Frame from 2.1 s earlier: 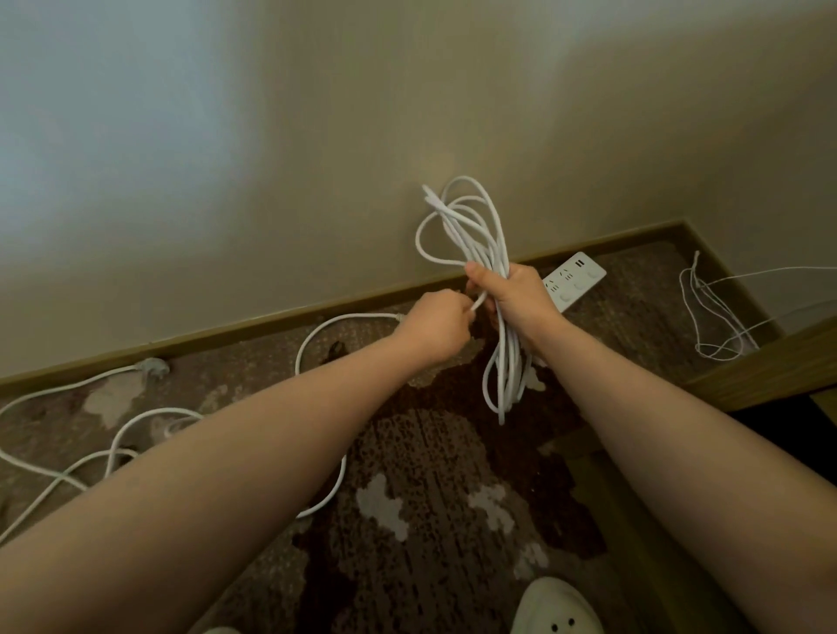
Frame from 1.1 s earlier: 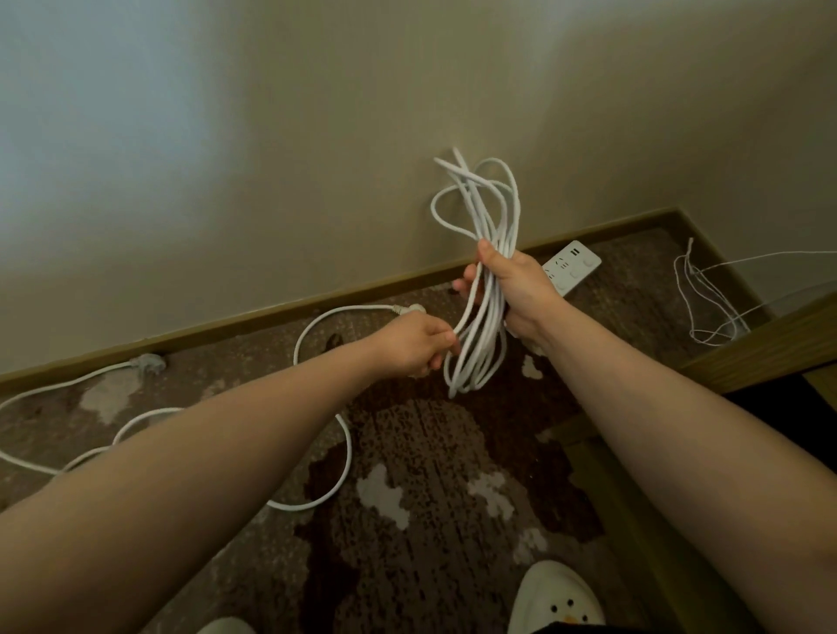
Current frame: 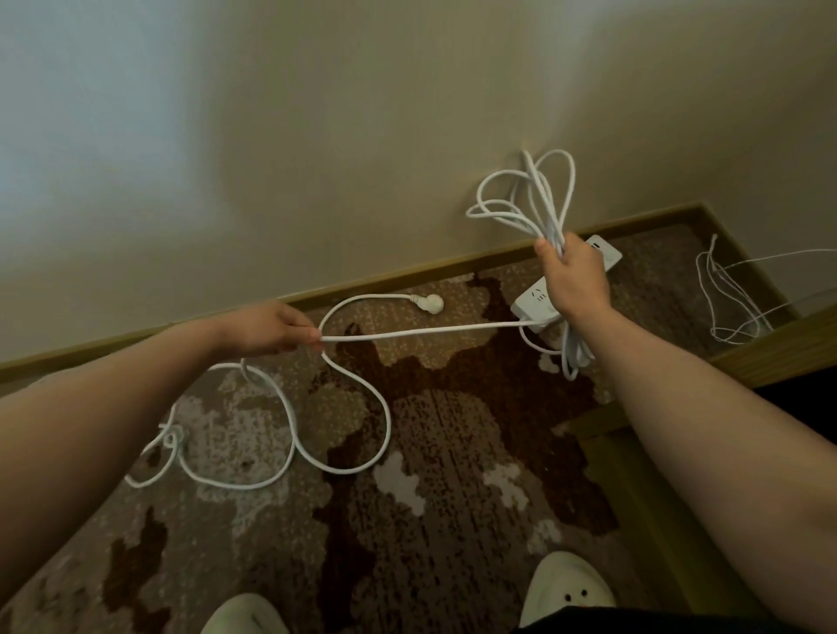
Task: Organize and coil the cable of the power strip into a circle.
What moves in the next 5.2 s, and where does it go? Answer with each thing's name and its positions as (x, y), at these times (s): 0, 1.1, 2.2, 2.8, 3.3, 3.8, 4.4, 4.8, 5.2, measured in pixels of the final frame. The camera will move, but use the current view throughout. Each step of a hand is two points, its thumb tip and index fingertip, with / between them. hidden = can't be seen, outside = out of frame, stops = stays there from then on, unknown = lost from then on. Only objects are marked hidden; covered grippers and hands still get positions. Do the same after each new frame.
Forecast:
white power strip cable: (556, 259) (503, 295) (510, 289) (525, 290) (521, 290) (534, 288) (505, 282) (501, 270) (484, 282)
left hand: (321, 334)/(321, 349) (482, 272)/(473, 301) (450, 275)/(444, 295) (368, 281)/(370, 297) (336, 273)/(337, 294) (398, 291)/(413, 292) (478, 305)/(488, 309) (467, 200)/(472, 239) (511, 214)/(490, 218)
right hand: (540, 237)/(545, 259) (476, 257)/(470, 284) (481, 250)/(471, 269) (491, 269)/(505, 287) (483, 262)/(496, 287) (516, 244)/(512, 271) (476, 267)/(487, 281) (480, 264)/(486, 280) (462, 290)/(468, 296)

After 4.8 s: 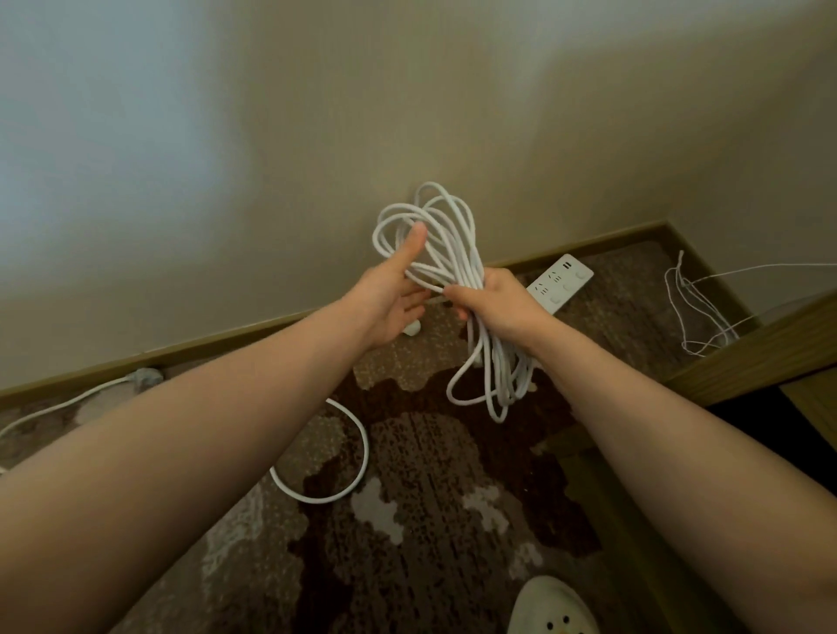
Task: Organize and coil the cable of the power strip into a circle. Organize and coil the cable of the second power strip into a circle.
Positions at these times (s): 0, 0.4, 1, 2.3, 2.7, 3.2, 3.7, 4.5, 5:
white power strip cable: (468, 294) (477, 303) (660, 285) (572, 272) (562, 296) (547, 292) (538, 283) (257, 387) (257, 387)
left hand: (430, 228)/(441, 263) (474, 239)/(456, 243) (475, 217)/(478, 217) (534, 339)/(551, 326) (502, 310)/(524, 309) (524, 307)/(539, 295) (488, 308)/(522, 290) (328, 338)/(353, 327) (56, 476)/(47, 432)
right hand: (448, 288)/(454, 304) (431, 314)/(437, 320) (466, 313)/(467, 310) (588, 294)/(567, 308) (590, 307)/(570, 328) (564, 306)/(580, 322) (544, 315)/(569, 303) (378, 284)/(371, 293) (111, 462)/(95, 427)

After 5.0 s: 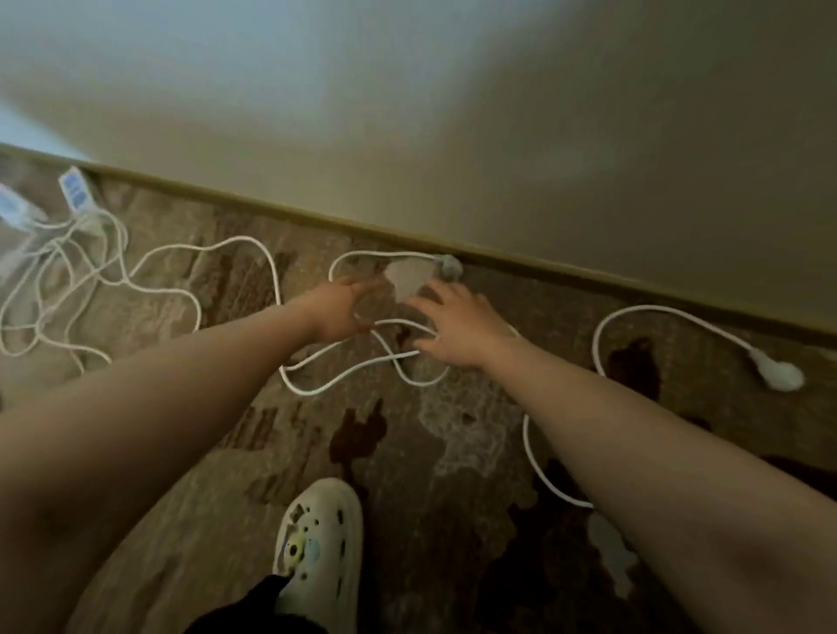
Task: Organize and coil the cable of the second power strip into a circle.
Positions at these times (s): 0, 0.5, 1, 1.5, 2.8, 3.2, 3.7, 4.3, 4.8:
white power strip with blue sockets: (16, 207) (16, 207) (16, 207) (16, 207) (16, 207) (16, 207) hidden hidden (46, 277)
long white power strip cable: (528, 431) (404, 317) (412, 244) (402, 282) (221, 305) (305, 207) (502, 254) (553, 197) (421, 263)
left hand: (373, 325)/(375, 280) (365, 350)/(360, 323) (363, 302)/(362, 326) (362, 316)/(356, 336) (154, 291)/(159, 309) (246, 211)/(257, 240) (389, 242)/(382, 263) (474, 228)/(469, 259) (388, 267)/(371, 292)
right hand: (414, 340)/(408, 297) (416, 317)/(433, 321) (453, 281)/(449, 269) (443, 279)/(455, 303) (263, 290)/(266, 284) (297, 223)/(295, 252) (627, 260)/(611, 295) (628, 222)/(614, 264) (419, 293)/(427, 269)

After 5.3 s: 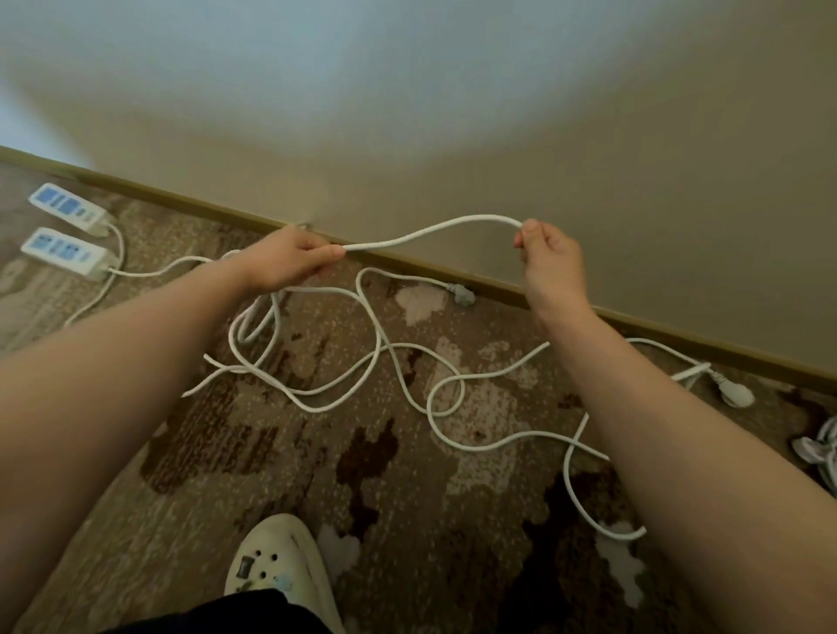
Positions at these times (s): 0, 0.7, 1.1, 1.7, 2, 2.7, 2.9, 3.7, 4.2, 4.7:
white power strip with blue sockets: (68, 252) (101, 247) stops
long white power strip cable: (432, 229) (446, 233) (458, 189) (516, 61) (477, 180) (446, 46) (485, 114) (379, 269) (317, 200) (394, 52)
left hand: (348, 249)/(323, 278) (422, 227)/(416, 253) (387, 222)/(365, 245) (459, 48)/(463, 80) (450, 212)/(447, 218) outside/(302, 24) (431, 89)/(426, 129) (351, 276)/(351, 288) (238, 206)/(223, 235) (312, 63)/(331, 90)
right hand: (528, 223)/(515, 247) (471, 236)/(467, 266) (543, 199)/(531, 231) (593, 100)/(567, 128) (525, 167)/(531, 208) (531, 189)/(519, 218) (496, 146)/(467, 184) (400, 322)/(412, 259) (404, 216)/(412, 249) (402, 203)/(394, 203)

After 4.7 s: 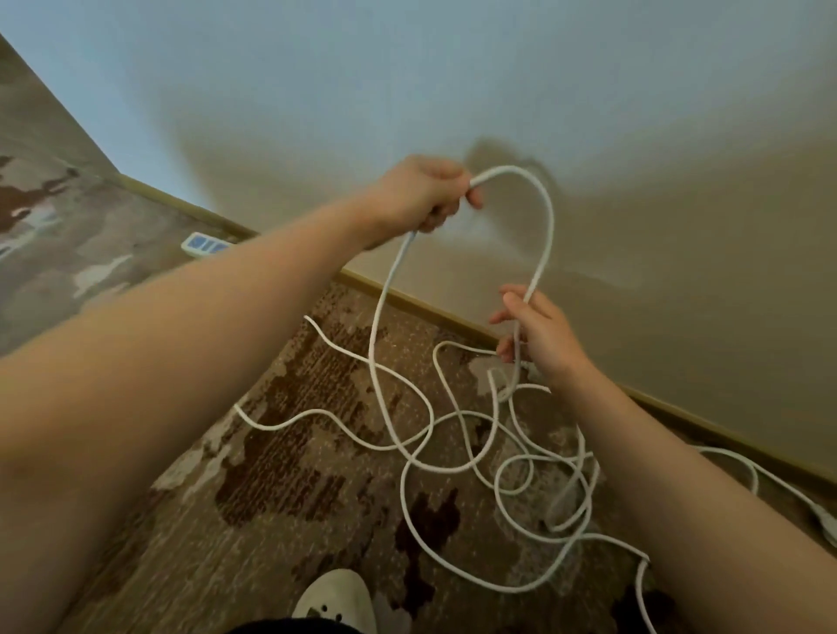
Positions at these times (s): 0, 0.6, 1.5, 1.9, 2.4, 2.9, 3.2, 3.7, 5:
white power strip with blue sockets: (224, 287) (224, 287) (224, 287) (224, 287) (251, 307) (368, 296) (409, 330) (486, 387) (521, 293)
long white power strip cable: (530, 177) (439, 332) (401, 243) (364, 271) (407, 308) (507, 271) (565, 273) (608, 365) (653, 397)
white power strip with blue sockets: (209, 246) (209, 246) (209, 246) (209, 246) (209, 246) (326, 289) (356, 310) (379, 324) (405, 318)
left hand: (462, 182)/(475, 205) (354, 320)/(337, 337) (341, 317)/(347, 331) (318, 344)/(325, 335) (343, 310)/(339, 319) (444, 217)/(428, 227) (510, 226)/(508, 240) (582, 357)/(598, 357) (598, 309)/(594, 290)
right hand: (508, 295)/(499, 291) (551, 361)/(575, 392) (449, 376)/(441, 379) (385, 394)/(398, 385) (468, 312)/(476, 336) (560, 335)/(557, 367) (606, 356)/(598, 391) (624, 393)/(631, 369) (704, 368)/(704, 405)

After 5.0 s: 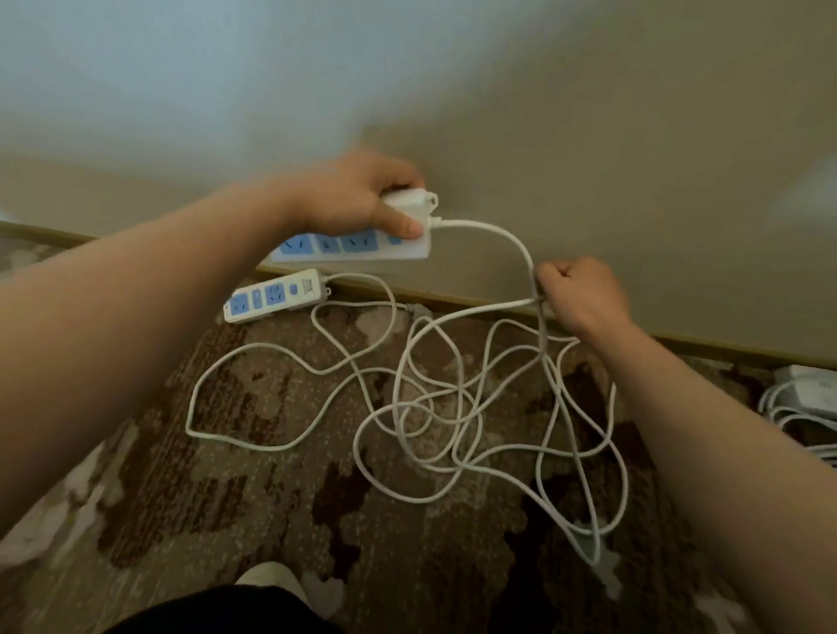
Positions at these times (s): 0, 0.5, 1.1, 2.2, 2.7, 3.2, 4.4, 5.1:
white power strip with blue sockets: (353, 233) (719, 261) outside outside outside outside outside outside
long white power strip cable: (510, 307) (666, 405) (760, 474) (621, 453) (620, 461) (686, 384) (668, 453) (646, 446)
left hand: (425, 231)/(422, 213) (680, 263)/(660, 241) outside/(819, 321) (787, 450)/(766, 391) (771, 412)/(753, 374) outside (759, 466)/(760, 477) (714, 414)/(710, 429)
right hand: (545, 267)/(552, 302) (802, 221)/(816, 269) outside outside (813, 434)/(834, 374) outside outside outside

